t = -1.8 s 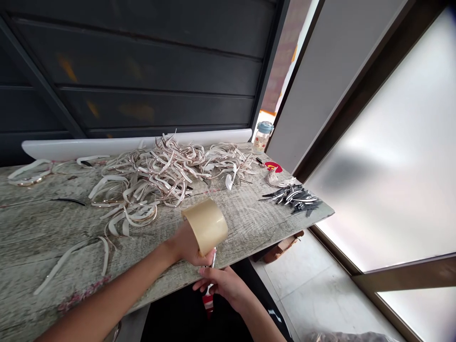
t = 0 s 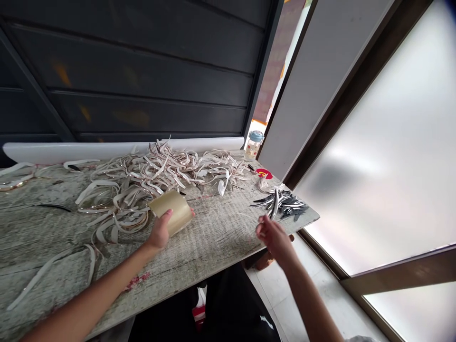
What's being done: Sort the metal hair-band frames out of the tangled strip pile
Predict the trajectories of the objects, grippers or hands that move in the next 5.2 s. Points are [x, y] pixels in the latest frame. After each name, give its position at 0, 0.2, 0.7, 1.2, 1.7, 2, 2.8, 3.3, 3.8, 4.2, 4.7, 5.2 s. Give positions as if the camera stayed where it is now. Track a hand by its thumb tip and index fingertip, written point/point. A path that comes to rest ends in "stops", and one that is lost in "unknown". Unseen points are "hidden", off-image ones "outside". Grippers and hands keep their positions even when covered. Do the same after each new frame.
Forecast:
pair of curved black and silver strips: hidden hidden hidden hidden hidden hidden hidden hidden [204, 213] [209, 210] [205, 220] [215, 238]
left hand: [174, 209]/[185, 208] [176, 210]/[186, 209] [180, 215]/[190, 219] [180, 218]/[190, 219] [180, 219]/[191, 220] [181, 220]/[192, 220] [181, 219]/[192, 219] [183, 219]/[196, 221] [182, 219]/[194, 218] [181, 217]/[192, 217] [182, 216]/[193, 214] [181, 216]/[190, 214]
right hand: [263, 215]/[257, 224] [280, 193]/[276, 204] [203, 216]/[199, 218] [186, 188]/[188, 180] [190, 186]/[191, 179] [190, 186]/[190, 181] [193, 185]/[193, 182] [191, 196]/[193, 187] [208, 232]/[205, 219] [210, 220]/[215, 207] [204, 242]/[202, 226] [222, 241]/[218, 234]

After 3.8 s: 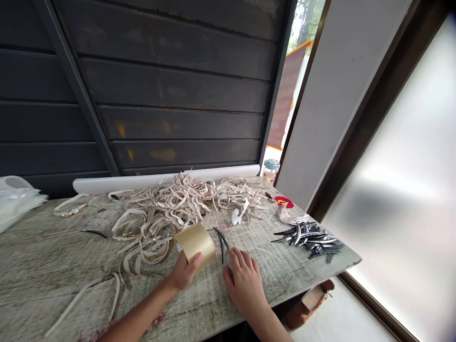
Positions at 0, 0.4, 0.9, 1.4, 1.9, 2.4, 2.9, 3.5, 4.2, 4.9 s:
pair of curved black and silver strips: [223, 244] [228, 241] [224, 253] [234, 275] [240, 273] [234, 268] [227, 277] [223, 276] [216, 284] [222, 282]
right hand: [227, 267]/[224, 251] [229, 253]/[234, 238] [223, 279]/[220, 259] [243, 280]/[237, 271] [249, 285]/[245, 272] [239, 265]/[229, 256] [235, 285]/[227, 276] [225, 296]/[216, 283] [221, 318]/[207, 299] [223, 312]/[217, 286]

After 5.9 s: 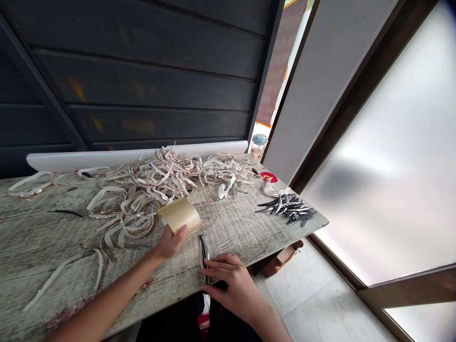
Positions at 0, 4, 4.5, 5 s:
roll of clear packing tape: [180, 219] [175, 230] [192, 228] [209, 243]
left hand: [189, 224]/[199, 222] [180, 231]/[197, 224] [193, 228]/[208, 232] [212, 272]/[216, 267]
right hand: [204, 289]/[199, 273] [203, 272]/[196, 284] [204, 271]/[198, 288] [205, 270]/[198, 301]

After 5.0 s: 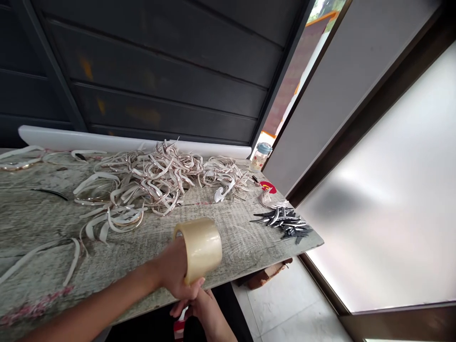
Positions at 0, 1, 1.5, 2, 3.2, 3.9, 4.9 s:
roll of clear packing tape: [199, 249] [168, 220] [178, 221] [175, 219] [176, 220] stops
left hand: [197, 281]/[202, 276] [170, 218]/[188, 218] [181, 221]/[195, 228] [175, 207]/[190, 211] [174, 203]/[189, 206] [173, 198]/[192, 200] [172, 204]/[189, 204]

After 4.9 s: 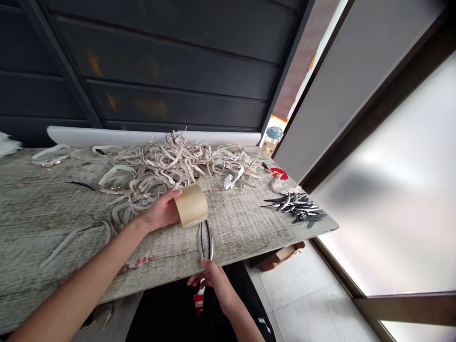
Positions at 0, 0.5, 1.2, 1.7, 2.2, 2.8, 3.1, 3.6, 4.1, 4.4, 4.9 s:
left hand: [184, 189]/[199, 190] [184, 193]/[200, 190] [183, 184]/[188, 190] [188, 200]/[189, 196] [183, 191]/[184, 188] [181, 191]/[179, 190] [182, 192]/[177, 191] [188, 198]/[188, 199] [185, 197]/[189, 195] [184, 196]/[187, 199] [189, 208]/[200, 195]

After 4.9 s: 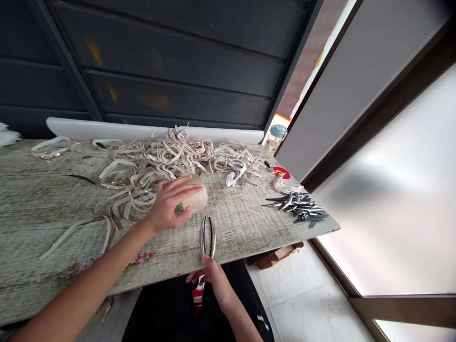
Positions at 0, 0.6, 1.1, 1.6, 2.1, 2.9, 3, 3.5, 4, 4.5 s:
left hand: [190, 205]/[202, 192] [185, 205]/[202, 182] stops

